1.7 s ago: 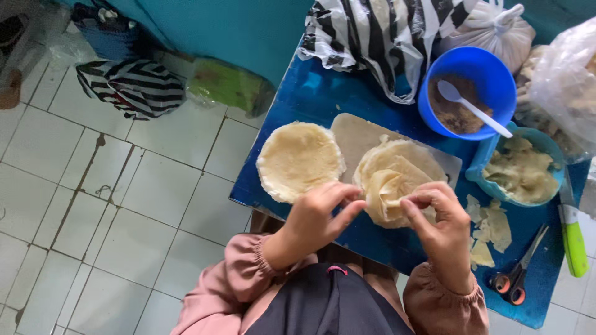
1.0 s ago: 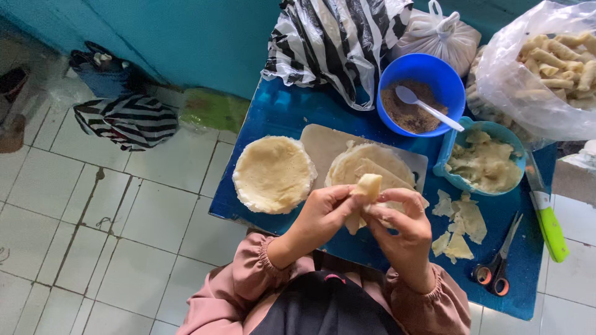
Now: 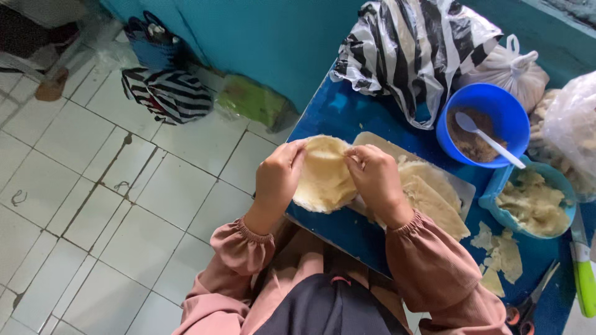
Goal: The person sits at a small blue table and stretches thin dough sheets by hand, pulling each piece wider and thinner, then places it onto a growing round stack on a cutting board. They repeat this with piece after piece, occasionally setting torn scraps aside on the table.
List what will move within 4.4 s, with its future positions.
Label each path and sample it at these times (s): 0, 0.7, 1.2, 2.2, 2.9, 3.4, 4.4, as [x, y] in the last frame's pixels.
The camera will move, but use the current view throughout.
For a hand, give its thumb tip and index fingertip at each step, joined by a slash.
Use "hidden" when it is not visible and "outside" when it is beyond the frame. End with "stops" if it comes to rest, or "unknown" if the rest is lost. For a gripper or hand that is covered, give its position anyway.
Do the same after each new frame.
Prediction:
thin round dough sheet: hidden [420, 205] [440, 220] [429, 224] [410, 225] [425, 230] [347, 231]
left hand: [304, 150]/[304, 141] [354, 196]/[354, 188] [401, 225]/[406, 215] [392, 206]/[396, 210] [402, 233]/[404, 220] [380, 209]/[387, 208] [347, 230]/[359, 217]
right hand: [348, 157]/[347, 151] [401, 231]/[412, 218] [451, 209]/[450, 207] [477, 218]/[483, 211] [421, 237]/[422, 230] [487, 247]/[476, 224] [360, 247]/[349, 211]

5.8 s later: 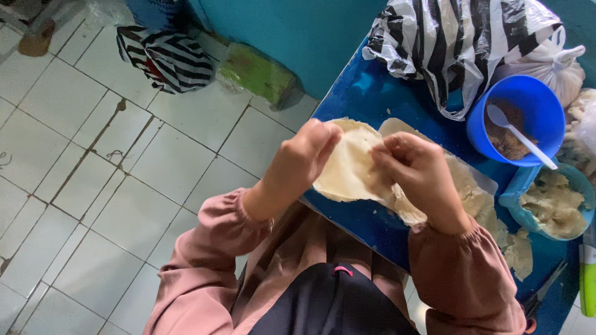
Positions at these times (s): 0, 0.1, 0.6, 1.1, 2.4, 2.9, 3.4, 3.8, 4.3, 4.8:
thin round dough sheet: [473, 200] [473, 200] [473, 200] hidden [442, 221] [436, 225] [437, 232] [435, 248] [435, 243] [444, 230]
left hand: [335, 140]/[332, 134] [335, 123]/[334, 117] [337, 126]/[335, 121] [326, 132]/[322, 113] [410, 215]/[415, 214] [413, 234]/[417, 230] [416, 242]/[417, 239] [411, 231]/[413, 229] [424, 241]/[424, 230] [391, 200]/[395, 198]
right hand: [376, 157]/[374, 154] [368, 146]/[366, 144] [368, 142]/[367, 140] [420, 169]/[425, 165] [416, 241]/[421, 230] [436, 237]/[438, 237] [437, 246]/[435, 242] [465, 252]/[458, 247] [453, 258]/[461, 236] [506, 257]/[499, 248]

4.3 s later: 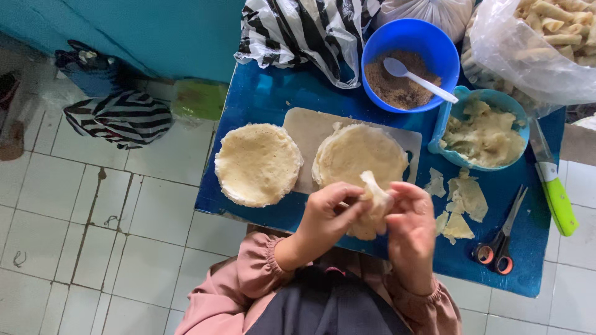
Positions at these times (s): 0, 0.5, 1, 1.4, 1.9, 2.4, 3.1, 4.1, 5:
thin round dough sheet: [372, 205] [384, 188] [357, 188] [349, 198] [348, 200] [354, 217] [345, 199] [346, 193] [359, 196]
left hand: [366, 206]/[364, 195] [322, 177]/[326, 173] [327, 179]/[331, 173] [344, 193]/[346, 184] [344, 193]/[348, 188] [344, 228]/[336, 215] [343, 194]/[334, 193] [332, 193]/[337, 156] [344, 191]/[344, 181]
right hand: [396, 212]/[398, 188] [460, 192]/[452, 186] [396, 185]/[389, 182] [367, 199]/[366, 195] [361, 205]/[365, 188] [370, 194]/[374, 179] [379, 207]/[377, 205] [378, 208]/[380, 196] [352, 215]/[358, 195]

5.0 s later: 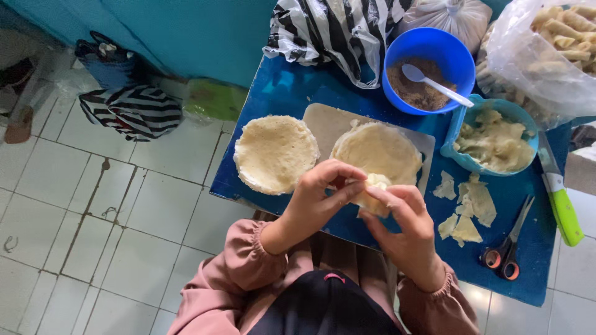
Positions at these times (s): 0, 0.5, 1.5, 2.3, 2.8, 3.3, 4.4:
thin round dough sheet: [374, 194] [379, 186] [365, 160] [331, 164] [305, 170] [274, 104] [269, 138]
left hand: [359, 189]/[361, 178] [366, 181]/[372, 172] [334, 109]/[338, 102] [323, 123]/[322, 114] [297, 162]/[304, 140] [258, 124]/[255, 122] [360, 218]/[362, 196]
right hand: [365, 214]/[373, 193] [386, 198]/[393, 188] [448, 168]/[448, 172] [312, 171]/[330, 150] [327, 132]/[318, 124] [320, 116]/[311, 113] [397, 214]/[399, 204]

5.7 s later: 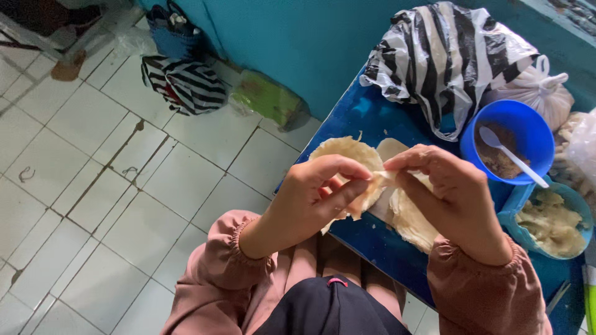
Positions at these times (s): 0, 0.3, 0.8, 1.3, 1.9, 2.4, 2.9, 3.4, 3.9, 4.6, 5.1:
torn dough sheet: [365, 191] [360, 201] [348, 180] [353, 185] [534, 328] [528, 283] stops
thin round dough sheet: hidden hidden hidden hidden [447, 228] [447, 228] [443, 212] [433, 218] stops
left hand: [363, 185]/[366, 175] [355, 181]/[360, 176] [336, 137]/[336, 134] [356, 158]/[356, 153] [393, 242]/[401, 233] [396, 236]/[399, 229] [394, 249]/[402, 242] [391, 252]/[402, 241] [395, 242]/[395, 232] [412, 239]/[422, 227] [408, 232]/[418, 218]
right hand: [398, 178]/[393, 165] [386, 176]/[379, 171] [369, 144]/[369, 144] [358, 175]/[360, 154] [525, 329]/[533, 317] [482, 281]/[491, 274] [411, 255]/[412, 242] [431, 232]/[432, 226] [414, 243]/[418, 238] [440, 227]/[436, 223] [435, 223]/[437, 218]

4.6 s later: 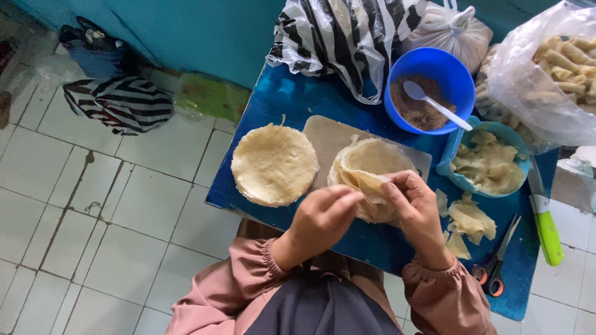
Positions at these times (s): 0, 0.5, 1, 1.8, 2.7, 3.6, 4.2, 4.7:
thin round dough sheet: [371, 179] [369, 174] [378, 177] [376, 170] [521, 262] [376, 197] [368, 203] [371, 201]
left hand: [356, 205]/[360, 191] [353, 198]/[360, 182] [355, 209]/[358, 187] [363, 180]/[357, 148] [365, 189]/[367, 161] [365, 213]/[364, 198] [363, 216]/[366, 202] [365, 205]/[368, 188]
right hand: [387, 185]/[384, 182] [379, 183]/[382, 177] [394, 183]/[395, 181] [370, 169]/[371, 167] [520, 253]/[531, 247] [381, 216]/[376, 215] [377, 218]/[377, 211] [389, 210]/[387, 208]

